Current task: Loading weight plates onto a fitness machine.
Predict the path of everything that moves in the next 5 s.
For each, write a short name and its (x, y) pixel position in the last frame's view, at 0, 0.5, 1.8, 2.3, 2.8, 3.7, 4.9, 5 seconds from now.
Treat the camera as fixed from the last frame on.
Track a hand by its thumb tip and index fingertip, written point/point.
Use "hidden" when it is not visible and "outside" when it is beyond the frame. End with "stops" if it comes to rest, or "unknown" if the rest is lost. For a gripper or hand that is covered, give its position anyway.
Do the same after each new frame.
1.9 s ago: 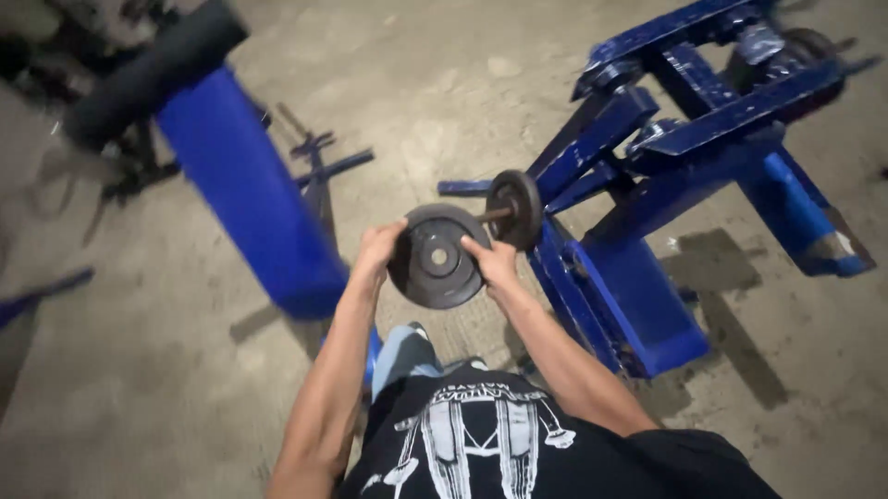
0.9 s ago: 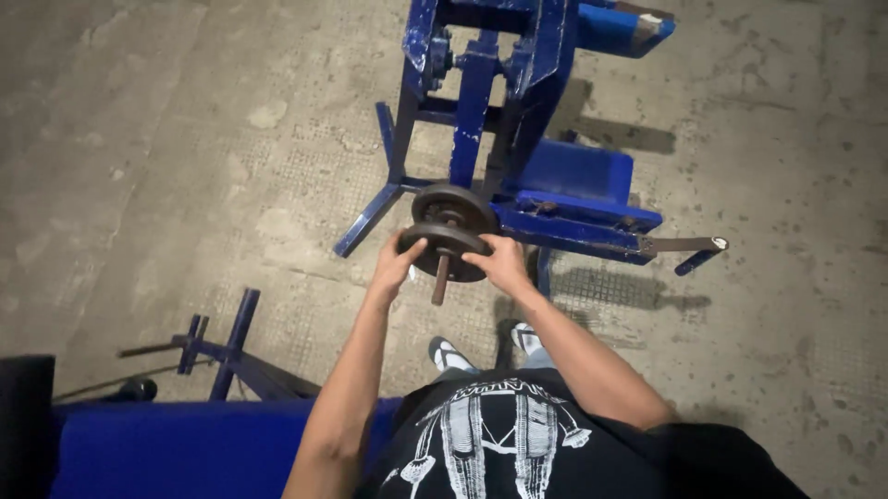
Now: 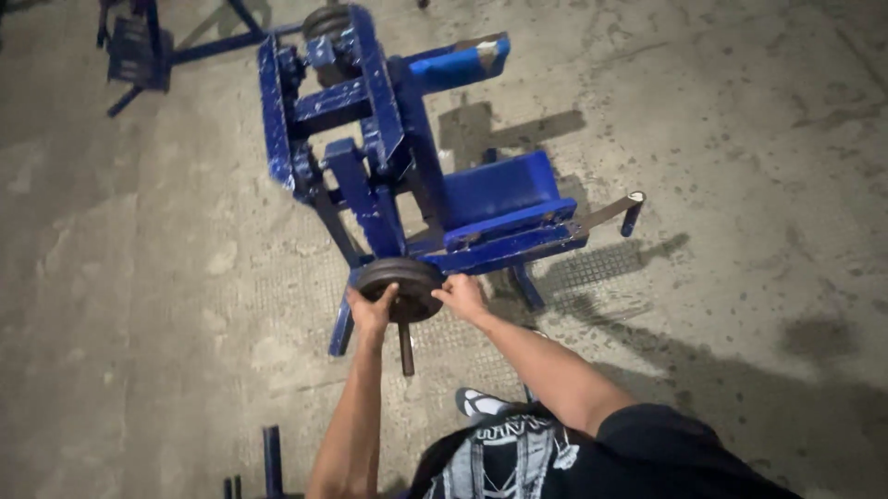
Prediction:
left hand: (396, 286)/(351, 280) (520, 214)/(478, 183) outside outside outside outside outside outside
right hand: (433, 293)/(446, 290) (535, 229)/(537, 243) outside outside outside outside outside outside

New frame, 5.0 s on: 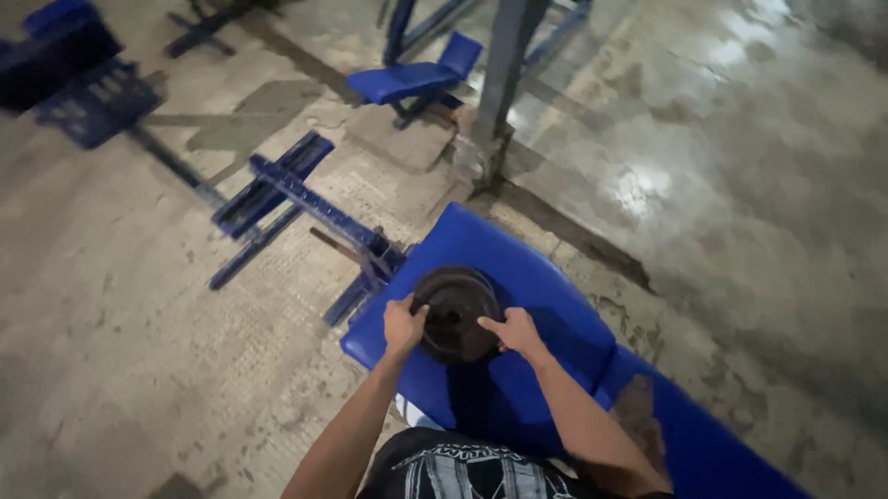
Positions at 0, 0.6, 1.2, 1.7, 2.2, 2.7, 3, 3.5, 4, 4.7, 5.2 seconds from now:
dark round weight plate: (454, 317) (426, 466) outside outside outside outside outside hidden hidden outside outside
left hand: (426, 307)/(412, 292) (391, 456)/(383, 463) outside outside outside outside outside outside outside outside outside
right hand: (480, 318)/(498, 327) (449, 443)/(456, 439) outside outside outside outside outside outside outside outside outside

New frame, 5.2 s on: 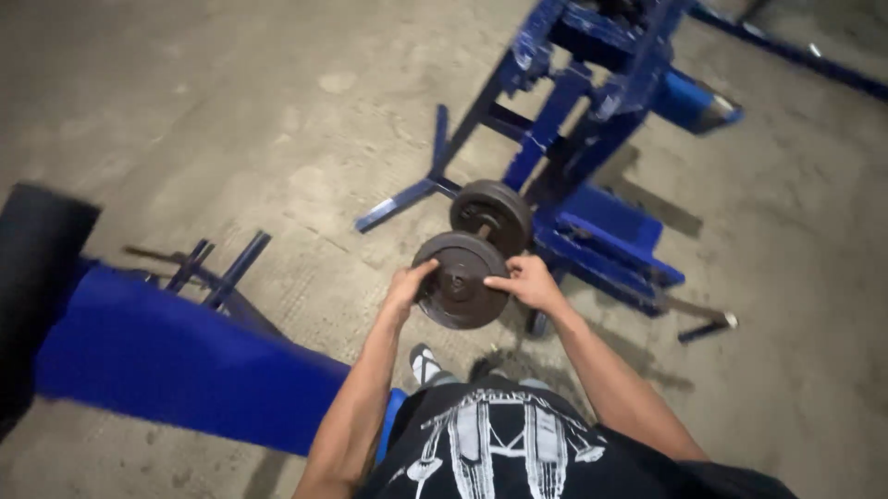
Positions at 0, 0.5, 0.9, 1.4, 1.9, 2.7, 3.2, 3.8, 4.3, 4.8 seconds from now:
dark round weight plate: (459, 280) (486, 240) (477, 216) stops
left hand: (434, 262)/(434, 275) (468, 229)/(456, 224) (568, 213)/(564, 192) (820, 333)/(816, 325) outside outside outside outside outside outside
right hand: (489, 277)/(503, 279) (516, 255)/(534, 251) (589, 317)/(587, 327) (776, 442)/(766, 452) outside outside outside outside outside outside

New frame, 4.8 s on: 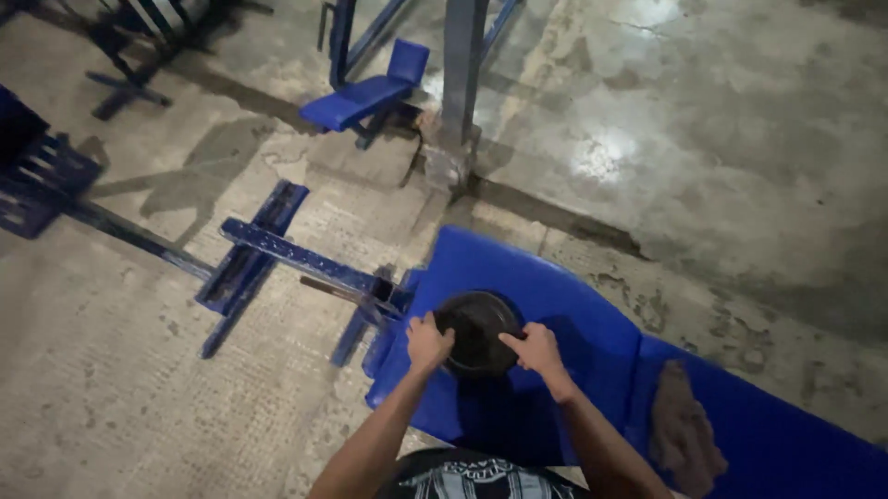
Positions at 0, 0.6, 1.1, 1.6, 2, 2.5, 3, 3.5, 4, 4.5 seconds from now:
dark round weight plate: (476, 333) (475, 363) (475, 449) outside outside outside outside hidden hidden hidden
left hand: (451, 331)/(431, 316) (446, 375)/(421, 369) (455, 452)/(452, 446) outside outside outside outside unknown
right hand: (501, 336)/(521, 343) (496, 346)/(517, 346) (491, 413)/(512, 405) outside outside outside outside outside outside unknown

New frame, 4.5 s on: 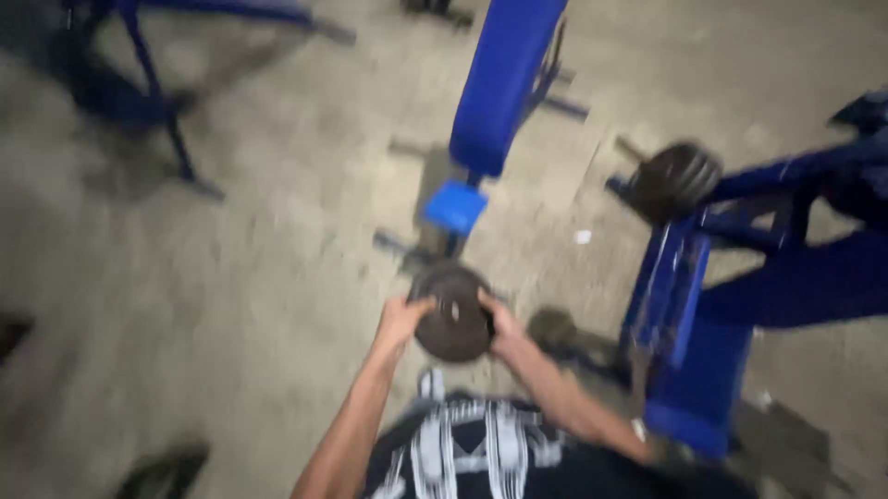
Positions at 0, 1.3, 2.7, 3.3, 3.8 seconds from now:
dark round weight plate: (452, 312) (611, 124) (669, 131) (675, 150) (683, 131)
left hand: (431, 303)/(435, 304) (610, 119)/(608, 126) (673, 138)/(680, 139) (675, 162)/(698, 138) (717, 96)/(726, 76)
right hand: (479, 298)/(460, 303) (645, 142)/(646, 146) (652, 169)/(660, 182) (652, 183)/(643, 196) (713, 129)/(705, 133)

